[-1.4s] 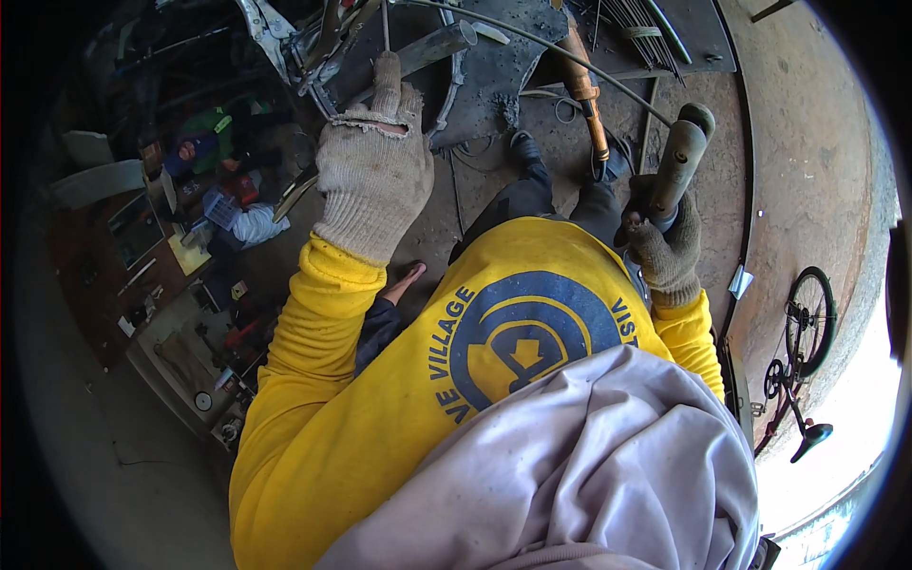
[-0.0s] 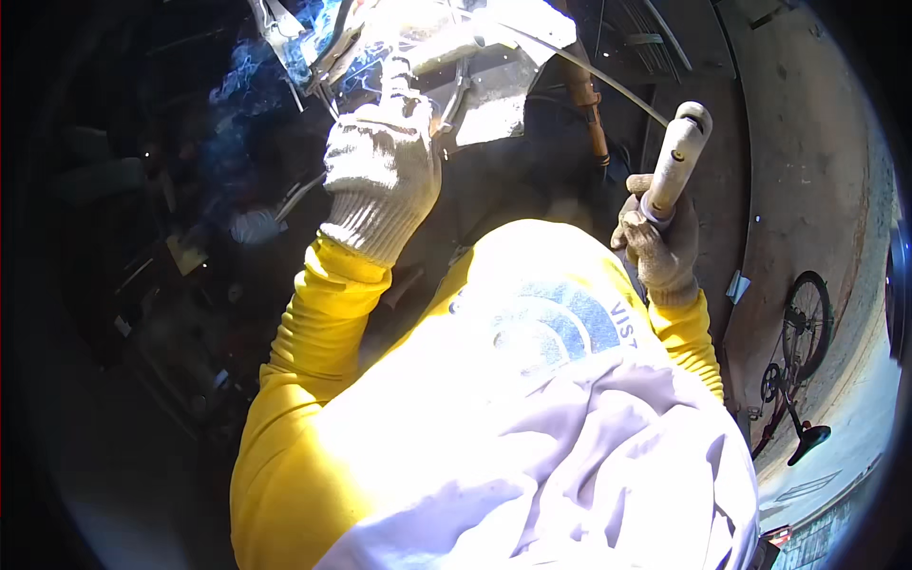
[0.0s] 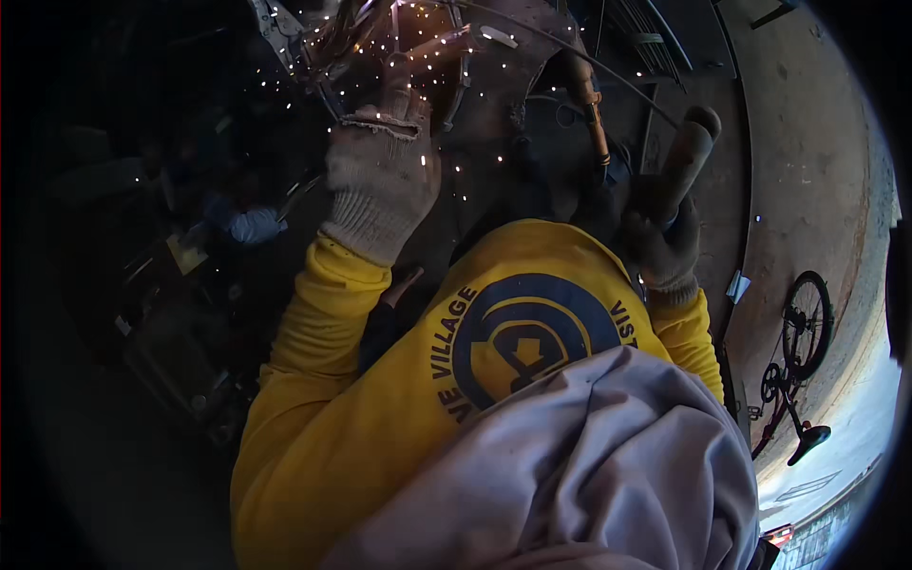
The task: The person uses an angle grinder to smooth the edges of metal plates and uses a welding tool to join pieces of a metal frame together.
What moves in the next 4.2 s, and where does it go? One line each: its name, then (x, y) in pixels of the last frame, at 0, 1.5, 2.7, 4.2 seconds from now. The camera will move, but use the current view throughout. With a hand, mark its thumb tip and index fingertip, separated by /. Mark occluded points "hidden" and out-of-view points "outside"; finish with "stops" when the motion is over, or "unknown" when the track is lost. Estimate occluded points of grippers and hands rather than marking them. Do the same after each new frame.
welding electrode holder: (684, 162) (681, 159) (682, 160) (744, 153)
right hand: (627, 218)/(636, 179) (627, 216)/(640, 173) (631, 218)/(640, 179) (685, 177)/(693, 159)

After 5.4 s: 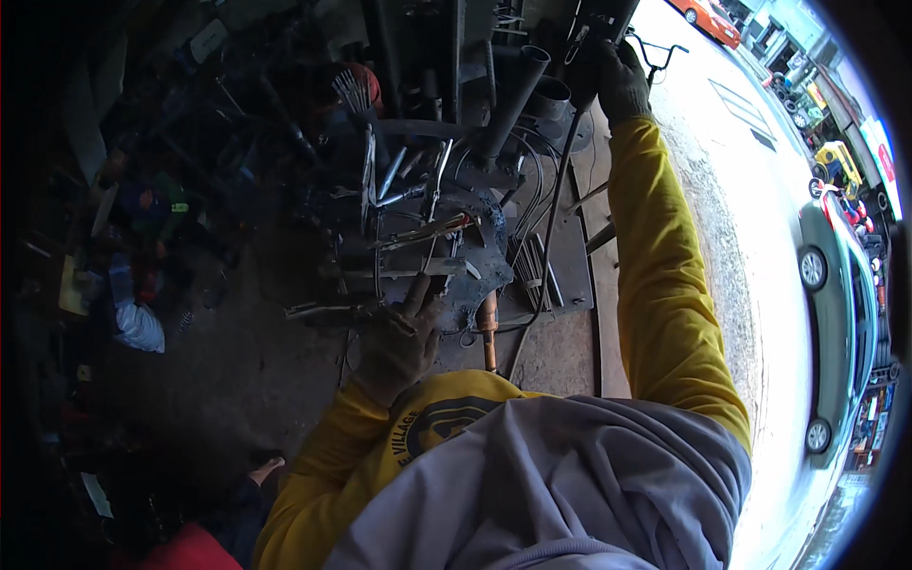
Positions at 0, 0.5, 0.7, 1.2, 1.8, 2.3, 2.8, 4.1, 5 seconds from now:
welding electrode holder: (616, 26) (573, 48) (573, 50) (574, 53) (575, 58) (552, 58) (524, 102) stops
rusty locking pliers: (428, 231) (428, 231) (428, 231) (428, 231) (428, 231) (428, 231) (429, 231) (552, 246) (550, 276)
left hand: (429, 333)/(434, 300) (384, 367)/(385, 345) (384, 368)/(384, 349) (385, 374)/(385, 368) (352, 404)/(351, 402) (340, 435)/(340, 437) (349, 433)/(353, 426) (336, 425)/(339, 419) (317, 438)/(312, 428)
right hand: (600, 41)/(596, 38) (576, 53)/(580, 50) (588, 98)/(583, 101) (548, 415)/(552, 420) (557, 100)/(566, 88) (515, 88)/(549, 80) (501, 203)/(515, 192) (579, 261)/(586, 272) (560, 279)/(559, 281)

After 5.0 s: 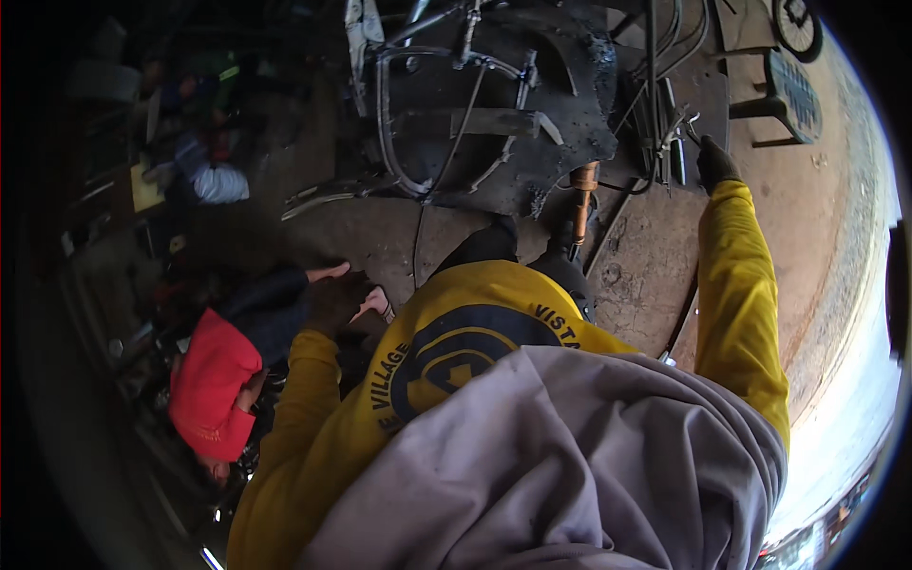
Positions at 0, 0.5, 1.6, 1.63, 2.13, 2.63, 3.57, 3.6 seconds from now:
silver locking pliers: (333, 195) (336, 193) hidden hidden (257, 237) (678, 216) (693, 128) (686, 121)
left hand: (369, 301)/(366, 288) (260, 216)/(286, 188) (316, 185)/(336, 164) (314, 181)/(335, 161) (271, 218)/(276, 198) (324, 178)/(327, 160) (393, 199)/(399, 180) (390, 208)/(395, 187)
right hand: (693, 144)/(692, 144) (718, 178)/(735, 178) (323, 205)/(320, 192) (321, 212)/(315, 199) (283, 281)/(266, 266) (748, 256)/(730, 221) (697, 114)/(701, 103) (694, 114)/(700, 101)

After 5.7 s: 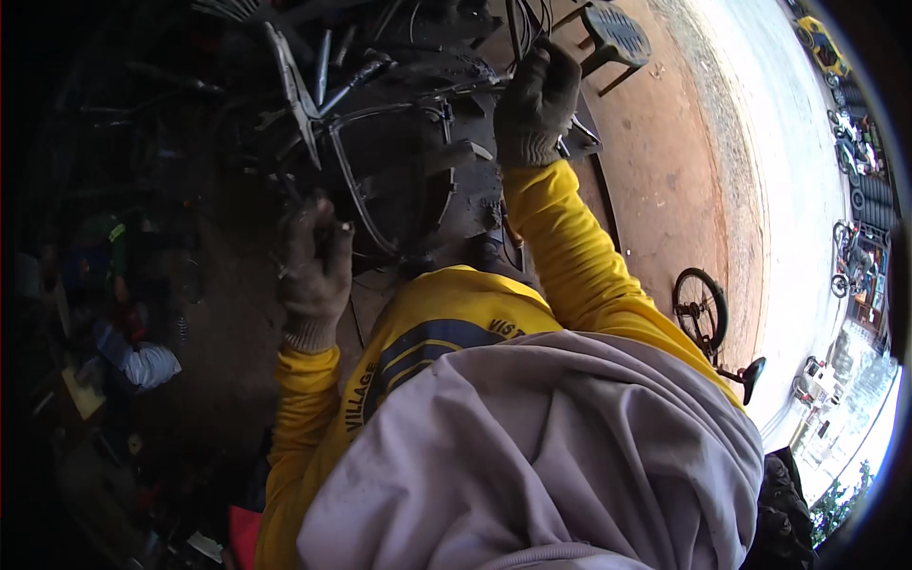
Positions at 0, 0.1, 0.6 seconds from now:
steel locking pliers: (479, 88) (510, 109) (580, 114)
left hand: (353, 218)/(335, 199) (336, 236)/(322, 220) (310, 259)/(322, 242)
right hand: (538, 51)/(543, 42) (602, 74)/(593, 72) (628, 101)/(623, 109)

